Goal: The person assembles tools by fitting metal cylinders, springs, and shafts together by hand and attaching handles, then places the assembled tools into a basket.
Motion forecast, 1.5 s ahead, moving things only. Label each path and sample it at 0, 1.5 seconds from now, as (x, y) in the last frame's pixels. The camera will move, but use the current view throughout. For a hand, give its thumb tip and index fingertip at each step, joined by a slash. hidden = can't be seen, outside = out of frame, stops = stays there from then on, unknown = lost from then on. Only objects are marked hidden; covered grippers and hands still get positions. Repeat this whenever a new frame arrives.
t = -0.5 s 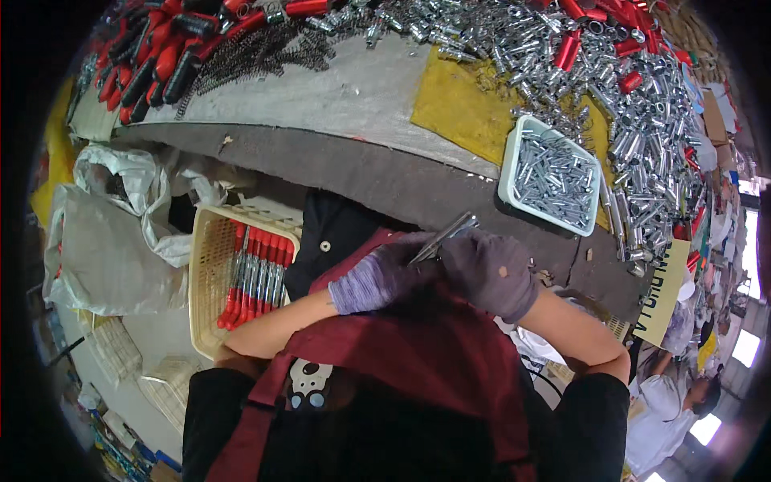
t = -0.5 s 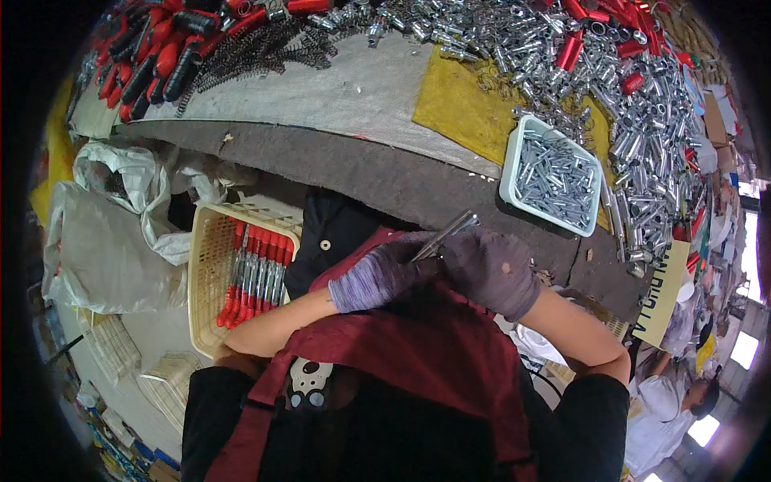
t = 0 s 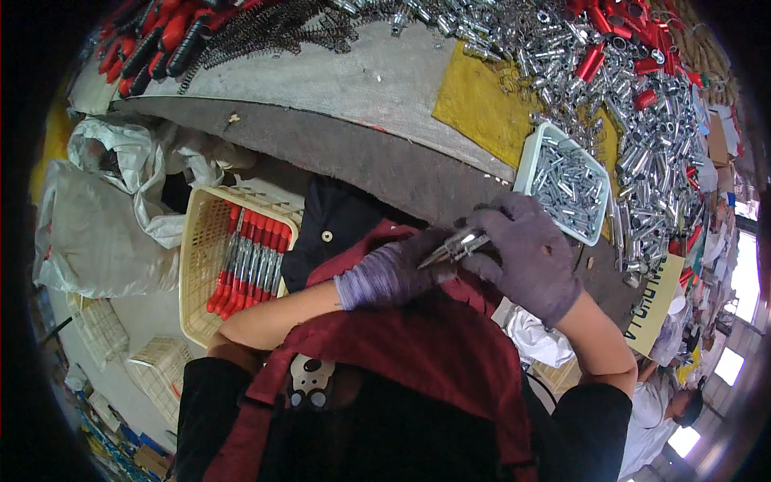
metal cylinder and shaft assembly: (454, 247) (438, 220)
red cylindrical handle sleeve: (590, 63) (493, 173)
left hand: (451, 272)/(452, 236) (424, 256)/(435, 218)
right hand: (478, 257)/(479, 234) (505, 189)/(494, 129)

